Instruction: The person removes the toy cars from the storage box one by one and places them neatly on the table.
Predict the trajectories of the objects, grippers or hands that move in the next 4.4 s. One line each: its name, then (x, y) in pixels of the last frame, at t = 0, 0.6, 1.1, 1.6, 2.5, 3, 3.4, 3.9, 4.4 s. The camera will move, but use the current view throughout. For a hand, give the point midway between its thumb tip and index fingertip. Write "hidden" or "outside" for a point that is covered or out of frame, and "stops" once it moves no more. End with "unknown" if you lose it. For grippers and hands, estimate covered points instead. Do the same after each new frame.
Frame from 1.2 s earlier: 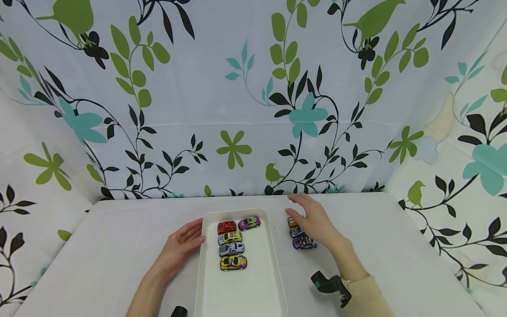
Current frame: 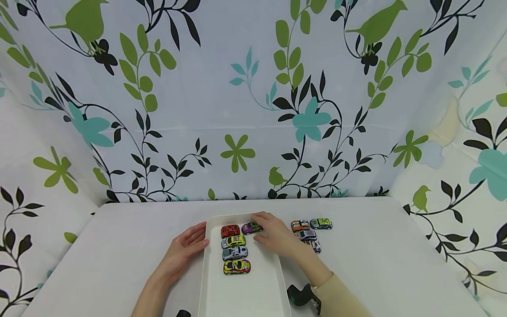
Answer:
purple and green toy car: (253, 227) (253, 231) (254, 231) (261, 232) (294, 237) (316, 230) (329, 231) stops
right hand: (248, 226) (248, 230) (247, 230) (256, 233) (289, 237) (308, 230) (322, 230) stops

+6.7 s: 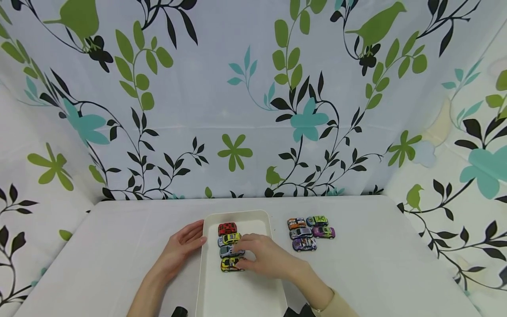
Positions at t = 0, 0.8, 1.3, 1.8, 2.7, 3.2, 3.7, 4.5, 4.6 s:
yellow toy car with red and black markings: (234, 264) (235, 265) (236, 267) (240, 262) (260, 246) (279, 243) (305, 244) (329, 245) (330, 245)
right hand: (230, 257) (231, 265) (232, 266) (235, 262) (257, 247) (276, 245) (302, 246) (326, 244) (326, 244)

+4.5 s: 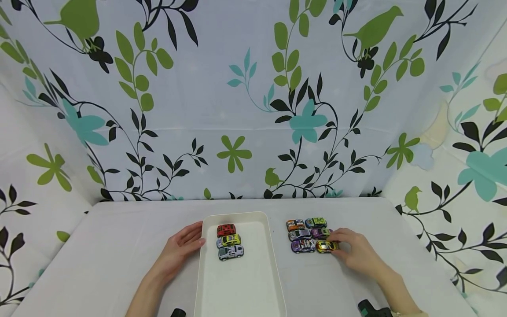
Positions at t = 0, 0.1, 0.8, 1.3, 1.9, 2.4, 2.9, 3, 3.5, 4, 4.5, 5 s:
right hand: (325, 246) (325, 246) (325, 243) (331, 232) (275, 239) (244, 239) (228, 241) (227, 244) (229, 252) (230, 255) (232, 256) (236, 259)

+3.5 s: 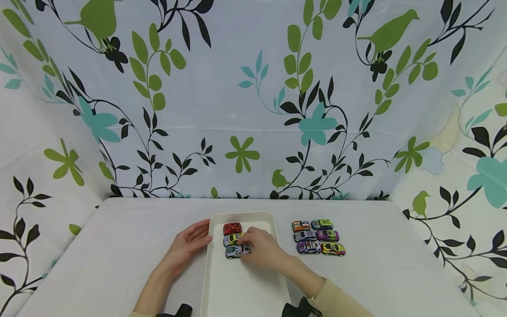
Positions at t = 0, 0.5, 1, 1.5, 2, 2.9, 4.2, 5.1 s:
silver-white toy car: (238, 251) (239, 253) (241, 255) (245, 258) (253, 262) (275, 247) (326, 219) (346, 221)
right hand: (236, 251) (237, 254) (239, 255) (243, 258) (251, 259) (276, 243) (329, 215) (349, 218)

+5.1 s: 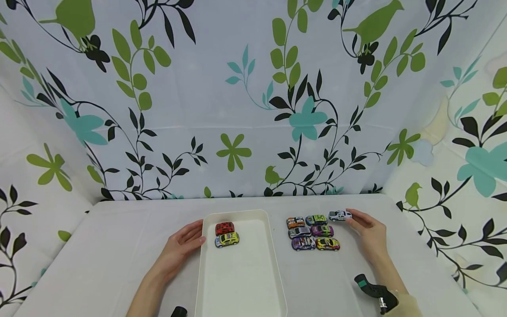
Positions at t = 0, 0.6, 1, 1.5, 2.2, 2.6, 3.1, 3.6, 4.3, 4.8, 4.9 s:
right hand: (343, 213) (342, 214) (342, 214) (341, 215) (343, 212) (338, 209) (311, 207) (273, 207) (229, 224) (226, 234) (225, 235)

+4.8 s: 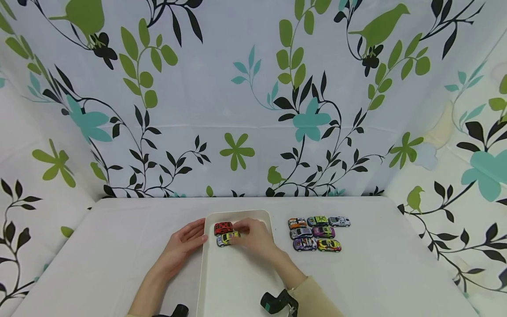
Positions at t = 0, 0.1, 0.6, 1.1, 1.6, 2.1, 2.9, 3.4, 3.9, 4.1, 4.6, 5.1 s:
yellow and white toy car: (228, 239) (229, 239) (228, 238) (228, 238) (228, 239) (232, 239) (244, 234) (269, 227) (296, 225) (308, 227) (338, 226) (347, 230)
right hand: (228, 233) (227, 235) (227, 237) (227, 237) (227, 237) (232, 237) (245, 232) (268, 227) (295, 226) (306, 225) (335, 225) (346, 228)

